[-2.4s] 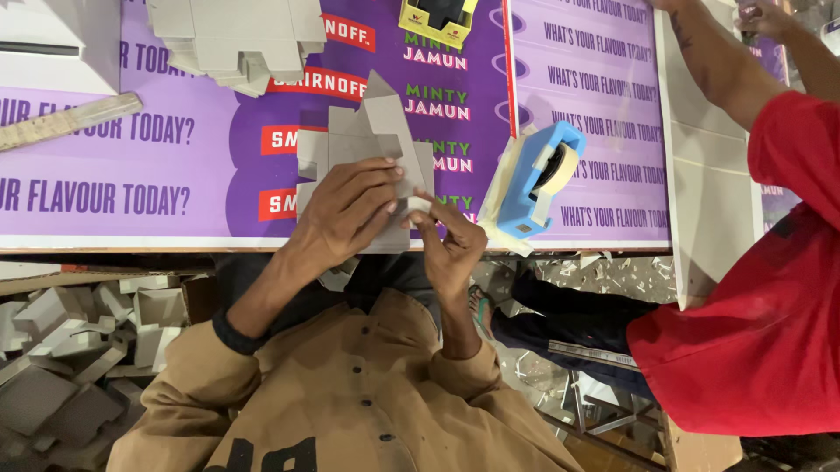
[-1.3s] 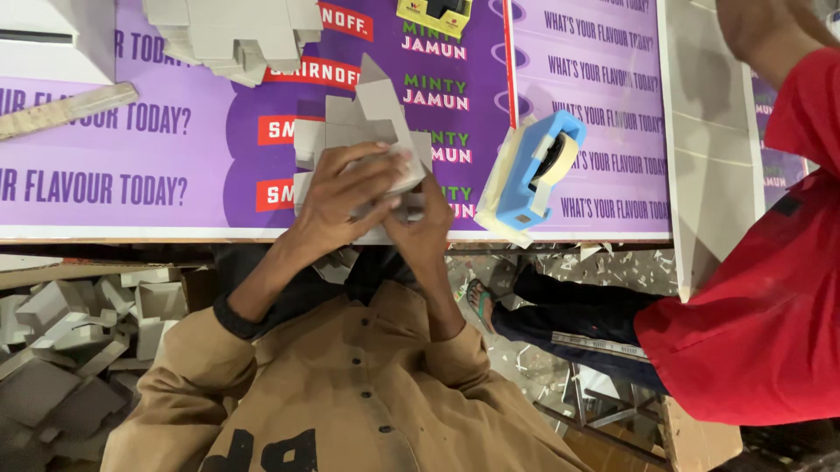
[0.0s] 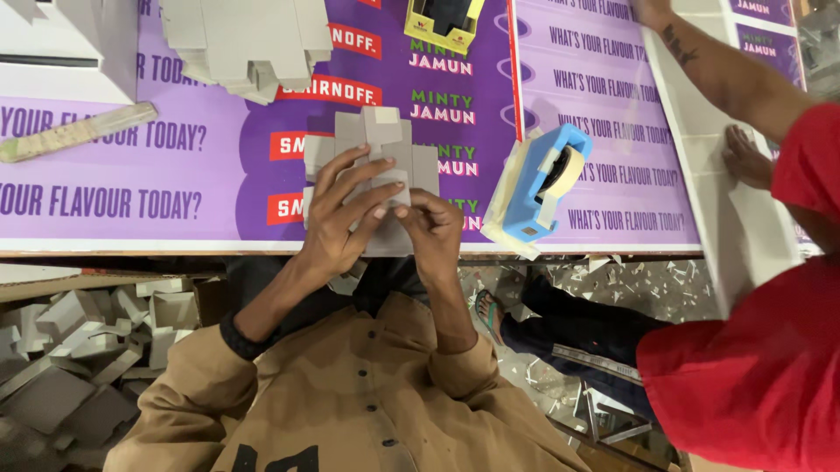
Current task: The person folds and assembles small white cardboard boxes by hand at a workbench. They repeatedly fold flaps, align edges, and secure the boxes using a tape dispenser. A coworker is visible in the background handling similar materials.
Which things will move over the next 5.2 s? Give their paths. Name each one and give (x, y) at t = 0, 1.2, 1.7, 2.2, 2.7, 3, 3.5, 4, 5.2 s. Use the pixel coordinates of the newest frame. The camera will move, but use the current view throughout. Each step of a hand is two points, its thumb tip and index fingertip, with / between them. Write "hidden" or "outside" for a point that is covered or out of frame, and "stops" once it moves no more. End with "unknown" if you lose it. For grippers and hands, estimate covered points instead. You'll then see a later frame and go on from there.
small grey-white cardboard box: (386, 164) (386, 164) (385, 163) (391, 155) (390, 161) (387, 154) (393, 158) (392, 154) (357, 170)
piece of masking tape: hidden hidden (558, 215) (588, 192) (583, 226) (580, 252) (491, 155) (443, 162) (440, 173)
piece of masking tape: hidden hidden hidden hidden (528, 248) (509, 247) (408, 204) (407, 192) hidden
left hand: (386, 205)/(398, 183) (391, 210)/(394, 201) (390, 207)/(393, 198) (394, 201)/(398, 194) (392, 205)/(398, 198) (384, 211)/(390, 197) (386, 230)/(387, 208) (397, 212)/(400, 174) (335, 209)/(318, 178)
right hand: (396, 208)/(396, 200) (565, 226)/(574, 220) (549, 238)/(547, 243) (554, 218)/(590, 201) (546, 253)/(595, 240) (516, 257)/(597, 243) (405, 203)/(490, 153) (401, 210)/(428, 177) (399, 215)/(449, 170)

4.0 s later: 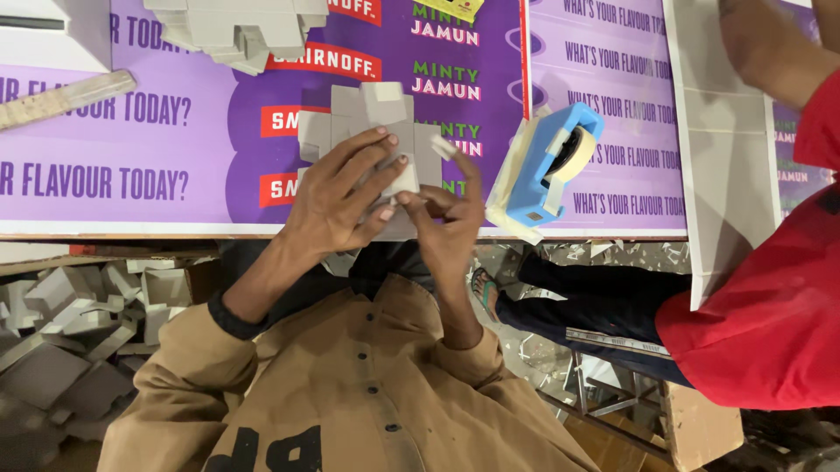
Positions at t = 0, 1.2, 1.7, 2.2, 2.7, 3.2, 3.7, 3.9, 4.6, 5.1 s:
small grey-white cardboard box: (390, 138) (352, 155) (390, 136) (393, 140) (396, 136) (399, 128) (415, 140) (455, 142) (233, 181) hidden
grey-white cardboard box blank: hidden (328, 141) (328, 141) (328, 141) (328, 141) (328, 141) (328, 141) (328, 141) (328, 141) (345, 174)
piece of masking tape: (444, 147) (441, 159) (442, 160) (444, 213) (408, 185) hidden hidden hidden hidden hidden
piece of masking tape: (406, 180) hidden (391, 88) (391, 94) (394, 97) (397, 91) (409, 85) hidden hidden hidden
left hand: (396, 201)/(399, 160) (329, 198)/(310, 164) (372, 206)/(362, 175) (388, 194)/(383, 185) (397, 222)/(400, 193) (411, 195)/(415, 179) (380, 214)/(372, 164) (324, 216)/(325, 183) (342, 214)/(327, 178) (319, 199)/(313, 164)
right hand: (399, 197)/(428, 163) (398, 204)/(451, 156) (399, 192)/(455, 145) (440, 204)/(447, 194) (408, 191)/(450, 150) (404, 194)/(453, 159) (417, 193)/(461, 168) (463, 193)/(502, 170) (637, 193)/(633, 188) (406, 188)/(439, 152)

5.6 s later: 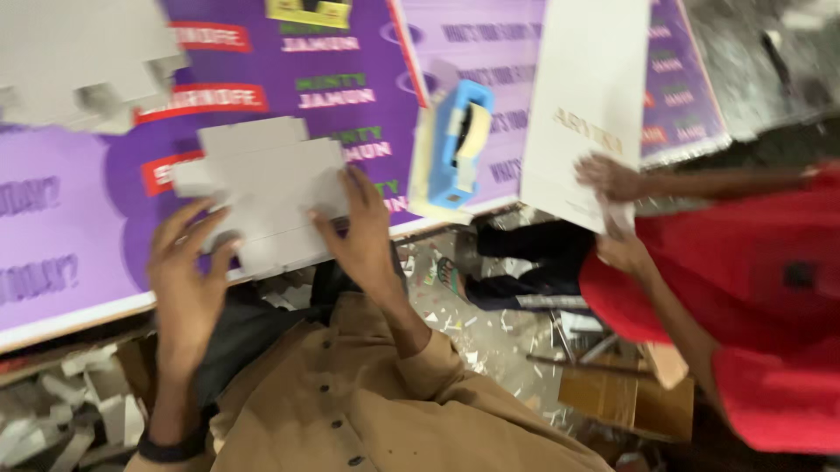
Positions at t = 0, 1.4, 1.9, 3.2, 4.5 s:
grey-white cardboard box blank: (273, 197) (291, 223) (188, 229) (243, 156) (333, 136)
left hand: (234, 241)/(224, 209) (253, 217)/(242, 176) (201, 209)/(246, 181) (309, 203)/(312, 183) (307, 204)/(309, 191)
right hand: (317, 216)/(348, 173) (371, 217)/(359, 208) (317, 295)/(316, 259) (327, 191)/(311, 196) (472, 173)/(470, 179)

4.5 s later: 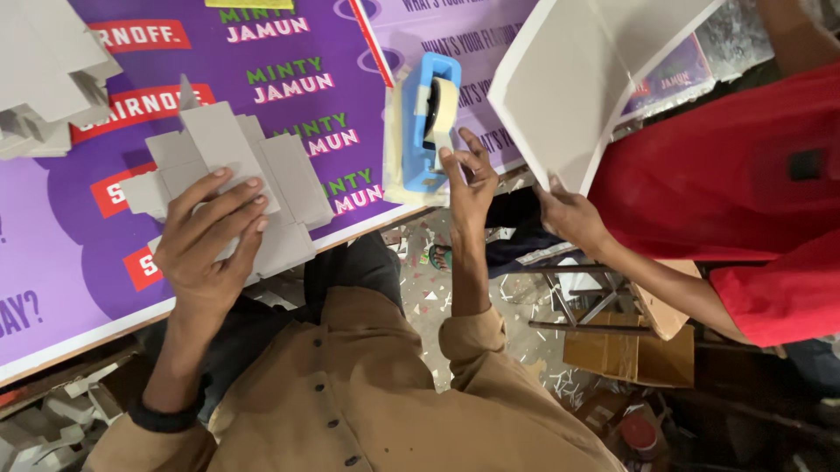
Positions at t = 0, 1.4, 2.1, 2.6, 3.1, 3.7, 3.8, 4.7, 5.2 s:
grey-white cardboard box blank: (226, 160) (218, 163) (211, 158) (222, 158) (168, 179) (202, 169) (206, 163) (199, 164) (208, 162)
piece of masking tape: hidden (428, 202) (324, 129) (305, 160) (275, 169) (258, 190) (266, 187) (243, 211) (263, 201)
piece of masking tape: hidden (353, 261) (264, 204) (266, 198) hidden hidden hidden hidden hidden
left hand: (262, 215)/(260, 201) (246, 222)/(252, 197) (267, 254)/(248, 210) (253, 213)/(240, 167) (187, 213)/(138, 207) (228, 231)/(206, 212) (234, 228)/(218, 215) (263, 260)/(241, 214) (255, 227)/(241, 199)
right hand: (443, 153)/(443, 159) (374, 238)/(426, 171) (264, 211)/(329, 131) (273, 210)/(308, 154) (244, 237)/(277, 162) (255, 222)/(253, 163) (256, 226)/(257, 162) (244, 216)/(280, 138) (272, 228)/(292, 162)

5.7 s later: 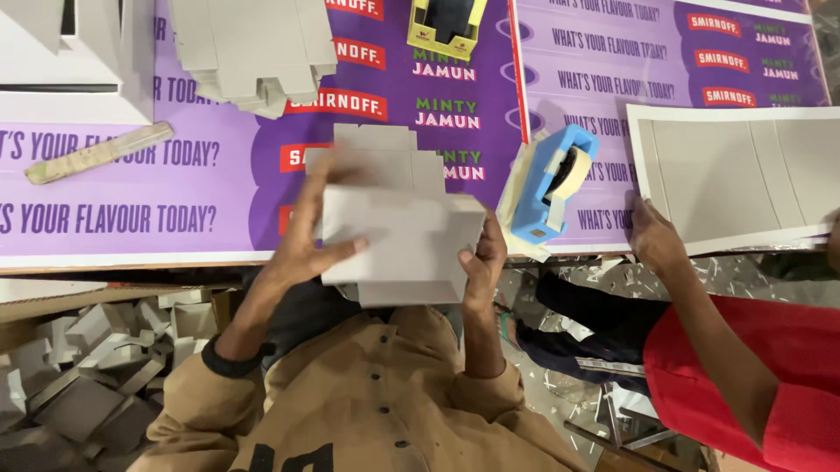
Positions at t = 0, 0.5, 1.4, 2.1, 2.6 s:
grey-white cardboard box blank: (400, 243) (408, 231) (383, 190) (391, 173) (381, 172)
left hand: (367, 246)/(343, 168) (391, 252)/(387, 192) (385, 196)/(353, 150) (408, 207)/(395, 168) (398, 215)/(399, 189)
right hand: (452, 248)/(467, 195) (450, 218)/(454, 177) (414, 210)/(449, 167) (389, 217)/(396, 202) (407, 212)/(409, 206)

